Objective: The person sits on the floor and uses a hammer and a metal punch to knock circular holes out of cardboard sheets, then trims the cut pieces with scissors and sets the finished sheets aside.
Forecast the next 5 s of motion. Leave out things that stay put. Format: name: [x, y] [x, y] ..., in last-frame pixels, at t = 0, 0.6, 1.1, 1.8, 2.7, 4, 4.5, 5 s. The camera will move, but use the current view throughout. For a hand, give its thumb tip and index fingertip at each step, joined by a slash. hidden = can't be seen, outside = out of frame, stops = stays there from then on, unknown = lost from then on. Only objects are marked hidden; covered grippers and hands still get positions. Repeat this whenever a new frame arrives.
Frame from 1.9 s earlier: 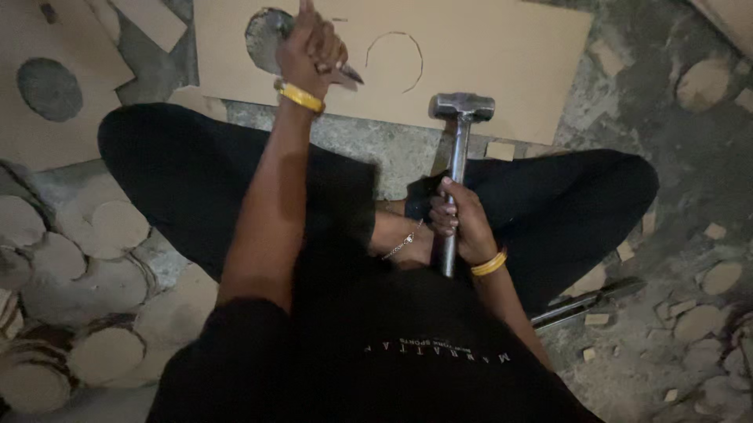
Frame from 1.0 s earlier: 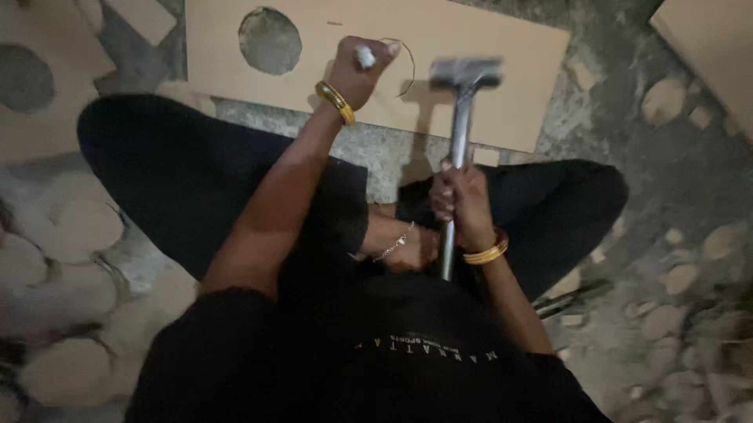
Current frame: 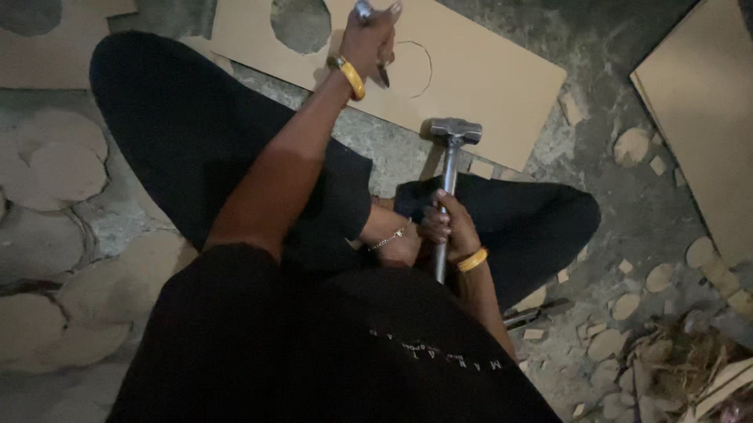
steel hammer: [448, 182] [692, 164] [464, 169] [443, 187] [470, 152] [663, 239] [504, 186] [446, 180]
metal chisel punch: [373, 45] [414, 70] [417, 61] [377, 63] [424, 89] [434, 98] [406, 52] [369, 34]
left hand: outside/[384, 28] [439, 62]/[418, 78] [446, 63]/[416, 79] [396, 16]/[377, 44] [453, 75]/[439, 85] [457, 79]/[439, 97] [424, 50]/[421, 35] [394, 62]/[390, 33]
right hand: [440, 191]/[438, 202] [733, 196]/[727, 188] [445, 202]/[453, 218] [432, 195]/[435, 198] [442, 194]/[448, 199] [525, 185]/[523, 199] [475, 202]/[473, 224] [429, 191]/[435, 204]

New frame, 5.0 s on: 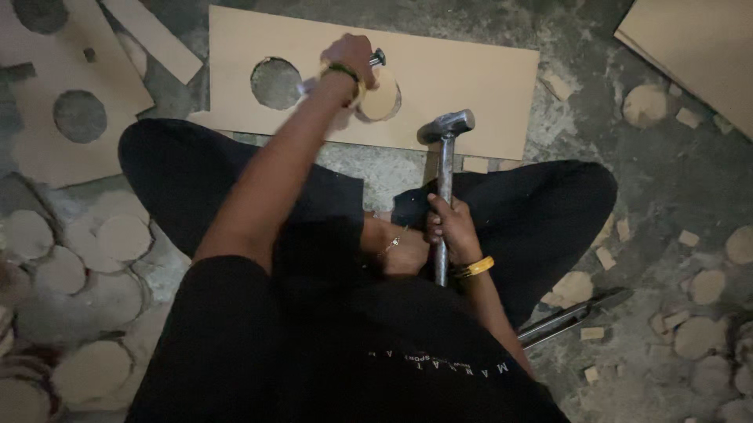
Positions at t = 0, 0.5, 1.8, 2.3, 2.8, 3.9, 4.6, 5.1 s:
steel hammer: [445, 182] [444, 181] [441, 155] [438, 154] [439, 152] [463, 128] [447, 152] [446, 150]
metal chisel punch: [347, 71] [334, 128] [356, 60] [374, 69] [382, 59] [388, 45] hidden hidden
long cardboard sheet with holes: [371, 85] [372, 84] [300, 74] stops
left hand: [375, 88]/[366, 65] [365, 149]/[369, 114] [361, 44]/[365, 47] [381, 61]/[382, 57] [390, 64]/[392, 61] [396, 51]/[400, 48] unknown
right hand: [431, 196]/[440, 207] [430, 195]/[441, 206] [422, 169]/[423, 174] [419, 170]/[422, 178] [422, 167]/[429, 176] [445, 159]/[449, 169] [431, 168]/[438, 175] [431, 167]/[437, 173]

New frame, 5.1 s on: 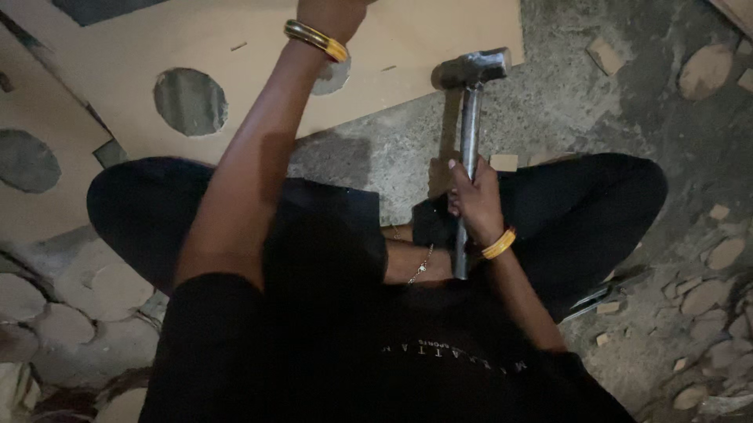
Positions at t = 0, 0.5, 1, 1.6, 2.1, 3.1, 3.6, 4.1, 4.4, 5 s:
steel hammer: [468, 141] [492, 140] [520, 138] [485, 174] [458, 139] [441, 150] [443, 147] [743, 19] [448, 112] [442, 159]
metal chisel punch: hidden outside [367, 22] [331, 82] [276, 85] [324, 59] [353, 47] [394, 32] [384, 38] [338, 34]
long cardboard sheet with holes: [285, 61] [285, 61] [285, 61] [286, 42] [240, 49] [246, 63] stops
right hand: [452, 163]/[458, 168] outside [494, 172]/[499, 191] [465, 196]/[473, 211] [443, 169]/[447, 179] [423, 174]/[433, 178] [440, 142]/[436, 153] outside [441, 149]/[447, 138] [428, 175]/[433, 177]

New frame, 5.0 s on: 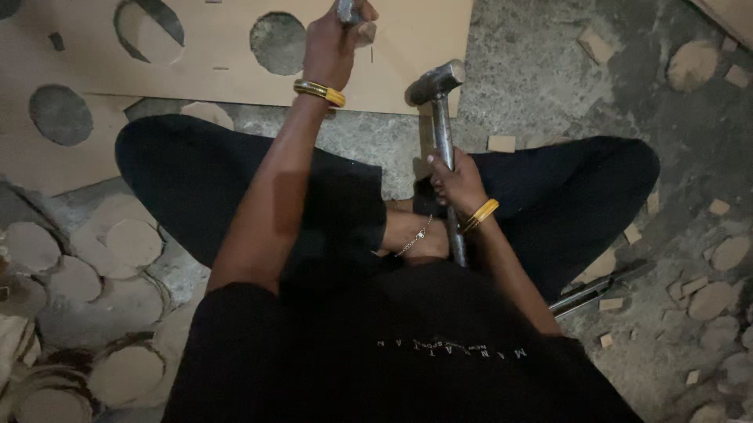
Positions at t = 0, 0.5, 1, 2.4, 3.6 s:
steel hammer: [444, 143] [444, 141] [447, 138] [450, 150] [454, 91]
metal chisel punch: [351, 16] [366, 17] [366, 6] [351, 8] outside
left hand: [370, 17]/[365, 14] [380, 26]/[373, 21] [375, 14]/[374, 13] outside outside
right hand: [430, 158]/[435, 162] [430, 156]/[436, 160] [434, 153]/[440, 158] [436, 165]/[444, 169] [438, 135]/[444, 127]

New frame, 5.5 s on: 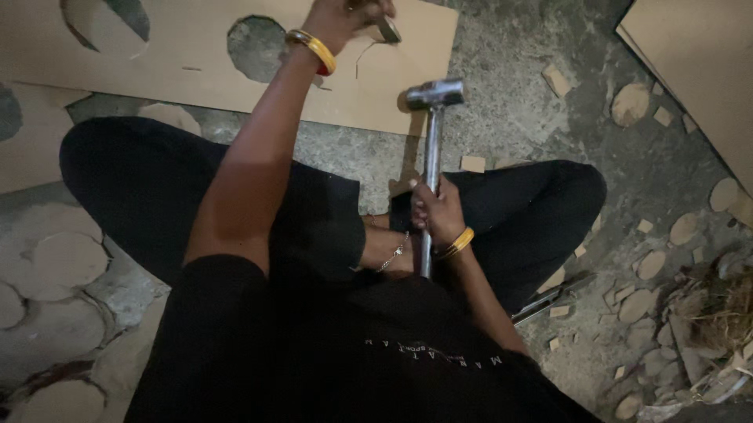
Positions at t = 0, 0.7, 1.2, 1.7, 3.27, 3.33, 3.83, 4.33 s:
steel hammer: [432, 159] [450, 88] [433, 175] [451, 154] [605, 122] [672, 191] [458, 156] [432, 186]
metal chisel punch: [376, 18] [413, 27] [408, 26] [402, 25] [430, 44] [436, 52] [435, 51] [402, 69]
left hand: [386, 8]/[394, 7] [425, 28]/[423, 34] unknown
right hand: [415, 183]/[422, 187] [454, 140]/[460, 148] [418, 191]/[426, 208] [442, 169]/[443, 187] [534, 172]/[532, 170] [632, 174]/[629, 165] [435, 198]/[441, 198] [419, 214]/[426, 217]

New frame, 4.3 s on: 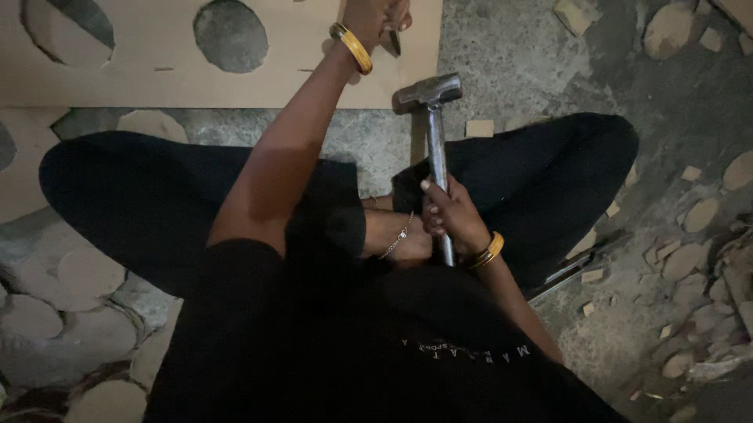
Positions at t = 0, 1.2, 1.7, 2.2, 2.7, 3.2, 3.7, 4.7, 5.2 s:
steel hammer: [437, 155] [447, 152] [517, 106] [493, 89] [439, 155] [475, 125] [731, 248] [433, 156] [451, 119]
metal chisel punch: [389, 28] [386, 19] [404, 13] [421, 40] [386, 21] [403, 29] [417, 60] [289, 31] [316, 27]
left hand: outside/[394, 2] outside [437, 14]/[412, 28] [442, 26]/[412, 38] outside/[389, 20] [434, 33]/[407, 49] [445, 62]/[401, 71] outside/[275, 34] [348, 6]/[329, 17]
right hand: [426, 187]/[434, 189] [433, 176]/[442, 190] [479, 163]/[480, 177] [450, 155]/[459, 157] [426, 185]/[438, 197] [456, 167]/[462, 178] [588, 156]/[604, 141] [433, 176]/[420, 178] [437, 153]/[441, 164]

